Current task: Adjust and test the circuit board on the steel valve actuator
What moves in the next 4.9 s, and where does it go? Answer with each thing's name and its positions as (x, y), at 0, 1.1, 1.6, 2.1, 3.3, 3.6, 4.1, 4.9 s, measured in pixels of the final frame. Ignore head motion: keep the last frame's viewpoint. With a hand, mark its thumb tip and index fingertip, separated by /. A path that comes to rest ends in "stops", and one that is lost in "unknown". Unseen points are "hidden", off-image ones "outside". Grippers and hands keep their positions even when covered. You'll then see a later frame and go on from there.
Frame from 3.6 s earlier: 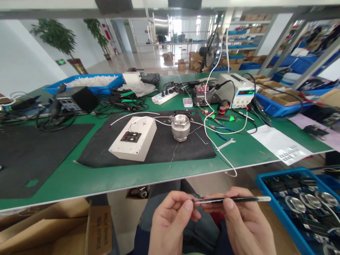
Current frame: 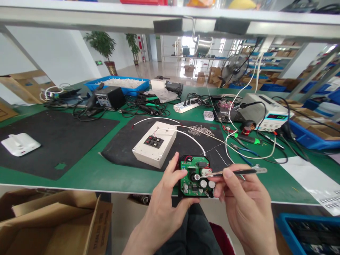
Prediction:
metal tweezers: (234, 172) (237, 180) (240, 186) (240, 189) (238, 185) (238, 183) (238, 183) (280, 213)
left hand: (192, 196)/(184, 173) (190, 197)/(188, 182) (190, 198)/(188, 183) (191, 198)/(188, 183) (190, 197)/(190, 185) (191, 198)/(190, 187) (190, 197)/(191, 187) (190, 195)/(191, 179)
right hand: (226, 169)/(227, 170) (223, 177)/(228, 177) (224, 182)/(230, 182) (225, 184)/(230, 186) (223, 182)/(230, 182) (223, 180)/(229, 179) (222, 180)/(229, 180) (261, 203)/(269, 200)

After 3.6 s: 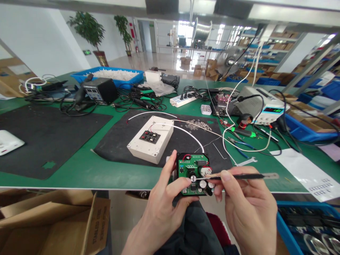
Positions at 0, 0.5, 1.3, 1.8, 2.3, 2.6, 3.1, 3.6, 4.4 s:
steel valve actuator with green circuit board: (193, 175) (193, 175) (193, 173) (193, 175) (193, 175) (193, 175) (194, 176) (193, 175) (190, 151)
metal tweezers: (237, 177) (238, 178) (281, 207) (260, 202) (245, 189) (247, 191) (247, 192) (247, 192) (231, 158)
left hand: (189, 193)/(189, 183) (188, 193)/(189, 183) (188, 191)/(189, 175) (188, 193)/(186, 179) (188, 193)/(186, 180) (187, 193)/(186, 181) (189, 193)/(188, 180) (187, 192)/(192, 179) (181, 155)/(189, 139)
right hand: (222, 175)/(228, 174) (222, 175)/(229, 175) (261, 197)/(269, 194) (238, 195)/(236, 193) (225, 185)/(221, 183) (226, 185)/(224, 185) (226, 184)/(225, 186) (225, 185)/(224, 187) (224, 153)/(223, 155)

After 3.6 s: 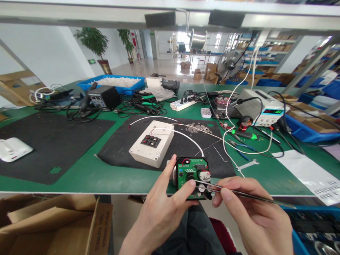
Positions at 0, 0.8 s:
steel valve actuator with green circuit board: (192, 178) (190, 155)
metal tweezers: (243, 194) (232, 161)
left hand: (188, 196)/(192, 183) (181, 158)/(188, 143)
right hand: (222, 187)/(222, 189) (225, 155)/(224, 158)

